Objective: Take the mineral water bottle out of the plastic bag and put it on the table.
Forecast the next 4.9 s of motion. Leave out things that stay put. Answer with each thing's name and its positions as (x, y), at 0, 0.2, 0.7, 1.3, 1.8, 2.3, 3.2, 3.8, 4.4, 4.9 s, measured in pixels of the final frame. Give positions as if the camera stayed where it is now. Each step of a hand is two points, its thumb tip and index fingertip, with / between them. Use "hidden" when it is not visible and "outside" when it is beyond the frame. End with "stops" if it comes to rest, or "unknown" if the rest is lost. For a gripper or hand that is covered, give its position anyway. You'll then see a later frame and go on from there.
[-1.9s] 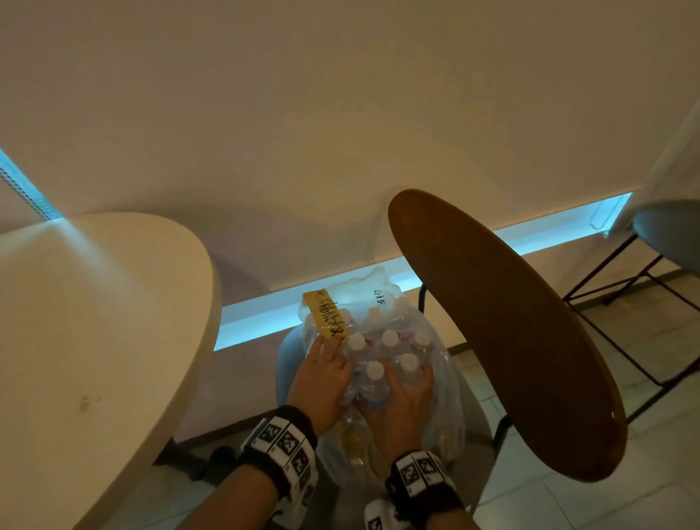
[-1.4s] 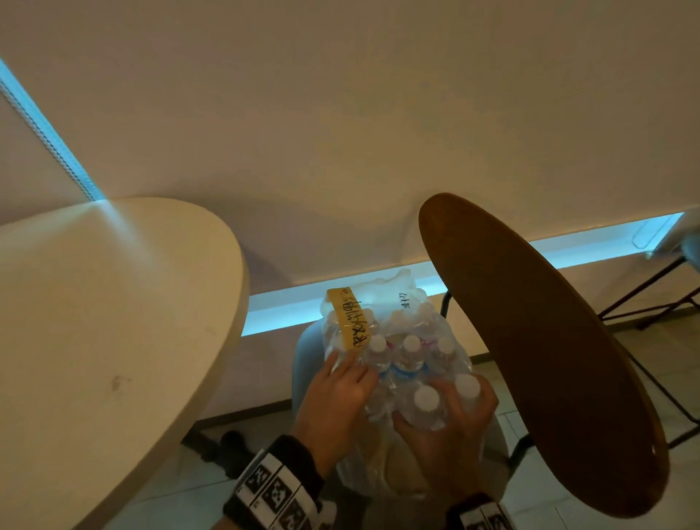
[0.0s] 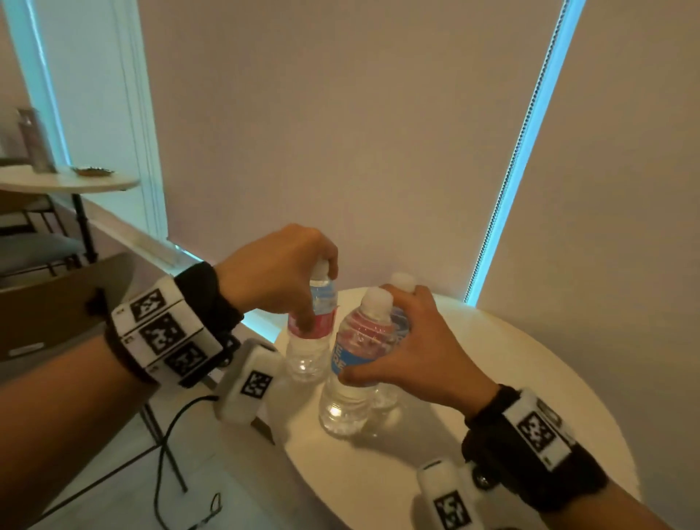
water bottle with red label: (312, 326) (308, 315) (321, 303) (332, 282) stops
water bottle with blue label: (357, 363) (348, 344) (350, 333) (375, 315) stops
water bottle with blue and red label: (394, 333) (384, 321) (382, 310) (382, 286) stops
water bottle with blue label: hidden hidden hidden hidden hidden outside outside (459, 396) (399, 378) (395, 373)
water bottle with blue label: hidden hidden hidden hidden hidden outside outside (538, 354) (429, 339) (425, 338)
left hand: (315, 332)/(329, 283) (315, 321)/(324, 273) (331, 313)/(345, 254) unknown
right hand: (342, 380)/(358, 315) (332, 359)/(347, 297) (335, 356)/(348, 284) outside outside outside outside (539, 363)/(557, 302) (418, 335)/(431, 288) (524, 360)/(534, 320)

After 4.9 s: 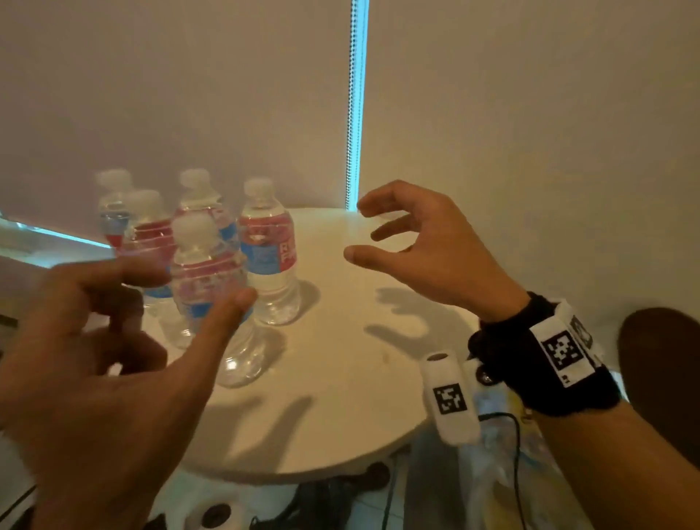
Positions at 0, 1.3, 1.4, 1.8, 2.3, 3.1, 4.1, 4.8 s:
water bottle with blue label: hidden hidden hidden hidden (549, 476) (615, 359) (309, 292) (298, 299)
water bottle with blue label: hidden (543, 450) (544, 456) (560, 470) (599, 519) outside (340, 242) (341, 256)
left hand: (178, 401)/(141, 340) (524, 463)/(507, 438) (518, 459)/(503, 432) (523, 453)/(511, 434) (560, 480)/(549, 443) outside (358, 313)/(274, 243) (547, 505)/(521, 484)
right hand: (345, 249)/(357, 205) (531, 449)/(547, 432) (534, 464)/(550, 435) (543, 472)/(564, 444) (574, 516)/(602, 491) outside (323, 240)/(328, 198) (592, 383)/(604, 368)

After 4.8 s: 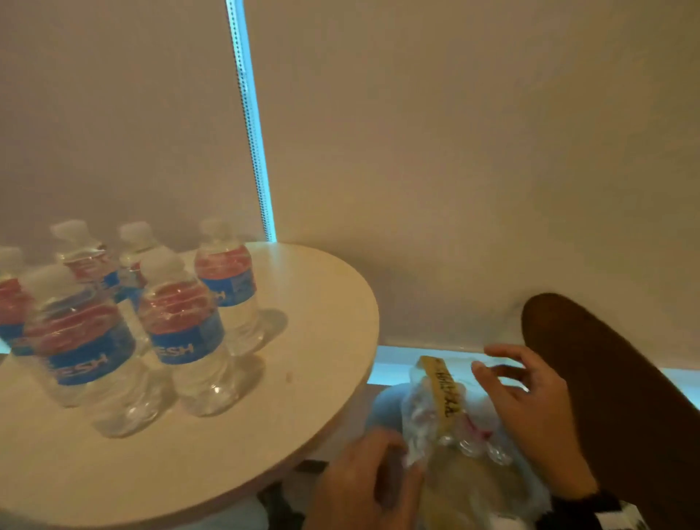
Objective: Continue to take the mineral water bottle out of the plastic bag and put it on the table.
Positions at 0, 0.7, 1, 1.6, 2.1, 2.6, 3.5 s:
water bottle with red label: hidden (495, 431) (495, 428) (487, 445) (487, 455) (479, 447) (292, 315)
water bottle with red label: hidden (526, 441) (517, 438) (527, 462) (513, 469) (560, 458) (340, 264)
left hand: (430, 485)/(408, 472) (507, 450)/(493, 425) (512, 435)/(516, 440) (504, 454)/(483, 423) (499, 470)/(501, 439) (505, 457)/(493, 417) (317, 269)/(284, 239)
right hand: (473, 368)/(482, 352) (506, 441)/(515, 441) (493, 441)/(512, 444) (497, 448)/(520, 446) (492, 473)/(509, 452) (529, 469)/(558, 433) (319, 267)/(334, 224)

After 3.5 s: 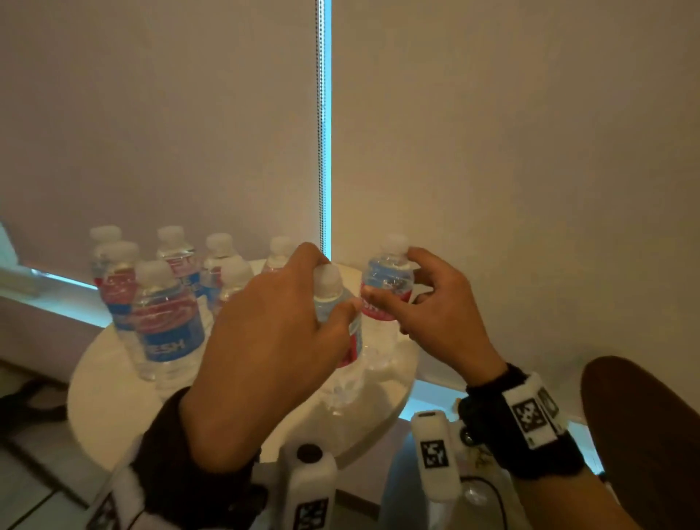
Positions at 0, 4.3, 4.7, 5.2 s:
water bottle with red label: (386, 293) (348, 282) stops
water bottle with red label: hidden (202, 101) (220, 174) (265, 231)
water bottle with blue and red label: hidden (217, 33) (252, 165) (273, 223)
left hand: (364, 295)/(339, 265) (142, 73)/outside (196, 149)/(203, 123) (251, 209)/(261, 191)
right hand: (366, 293)/(386, 255) outside (253, 152)/(260, 127) (268, 213)/(279, 189)

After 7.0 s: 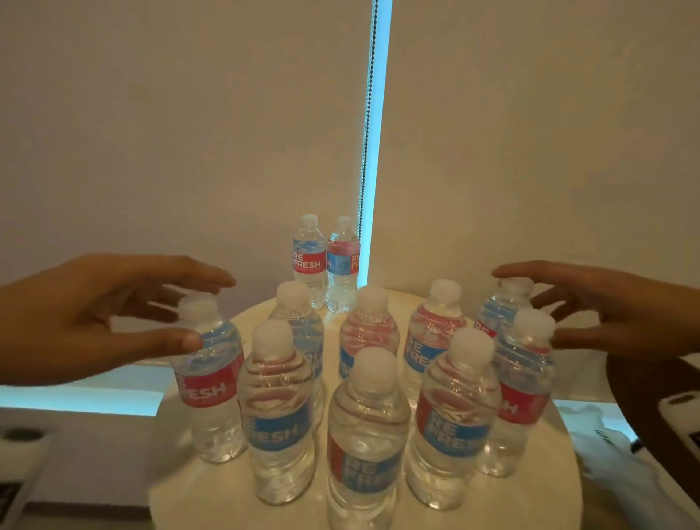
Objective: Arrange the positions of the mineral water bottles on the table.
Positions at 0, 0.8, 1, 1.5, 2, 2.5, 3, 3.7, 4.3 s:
water bottle with red label: (210, 382) (308, 263) (352, 252) (380, 259) stops
water bottle with blue and red label: (297, 341) (297, 341) (297, 341) (297, 341) (297, 341) (297, 341) (297, 341) (285, 312) (305, 278)
water bottle with blue label: (434, 339) (434, 339) (434, 339) (434, 339) (434, 339) (434, 339) (434, 339) (419, 294) (351, 271)
water bottle with red label: (502, 314) (464, 263) (440, 256) (416, 266) stops
left hand: (193, 344)/(228, 285) (320, 220)/(319, 216) (370, 215)/(365, 213) (400, 232)/(391, 225) (397, 236)/(388, 227) (372, 199)/(361, 191) (308, 257)/(324, 244) (289, 263)/(296, 256) (317, 235)/(306, 229)
right hand: (555, 348)/(492, 272) (471, 256)/(460, 220) (446, 244)/(437, 212) (417, 254)/(411, 225) (409, 253)/(401, 222) (423, 247)/(423, 206) (472, 304)/(432, 274) (423, 258)/(402, 251) (342, 241)/(344, 238)

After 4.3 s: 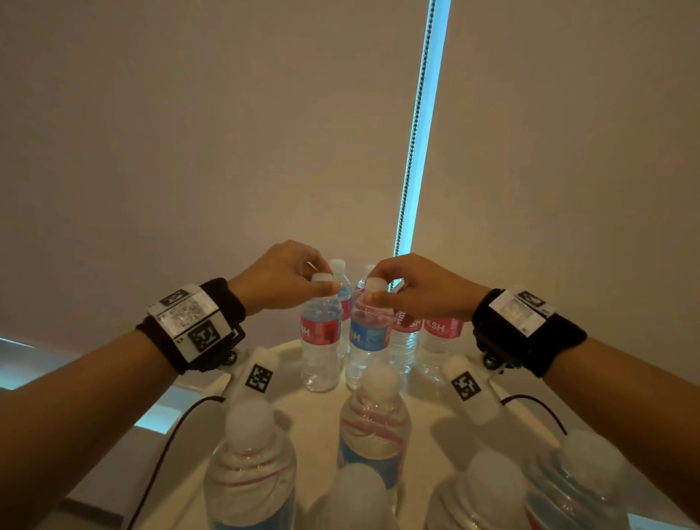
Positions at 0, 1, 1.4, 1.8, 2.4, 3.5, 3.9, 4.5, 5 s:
water bottle with blue label: (250, 481) (250, 481) (250, 481) (245, 495) (338, 335) (409, 342) stops
water bottle with blue and red label: (320, 331) (351, 341) stops
water bottle with blue label: (481, 500) (481, 500) (481, 500) (481, 500) (481, 500) (481, 500) (481, 500) (481, 500) outside
water bottle with red label: (577, 490) (577, 490) (577, 490) outside (508, 370) (452, 345) (458, 350) stops
left hand: (340, 285)/(331, 277) (324, 281)/(312, 255) (260, 356)/(292, 330) outside/(292, 420) (363, 331)/(364, 280) (440, 337)/(425, 290) (438, 324)/(421, 275) (341, 426)/(348, 330) (386, 487)/(407, 358)
right hand: (366, 294)/(370, 290) (405, 284)/(405, 267) (656, 386)/(571, 319) outside/(552, 436) (503, 383)/(504, 300) (436, 343)/(450, 281) (451, 344)/(473, 282) outside/(540, 442) outside/(513, 485)

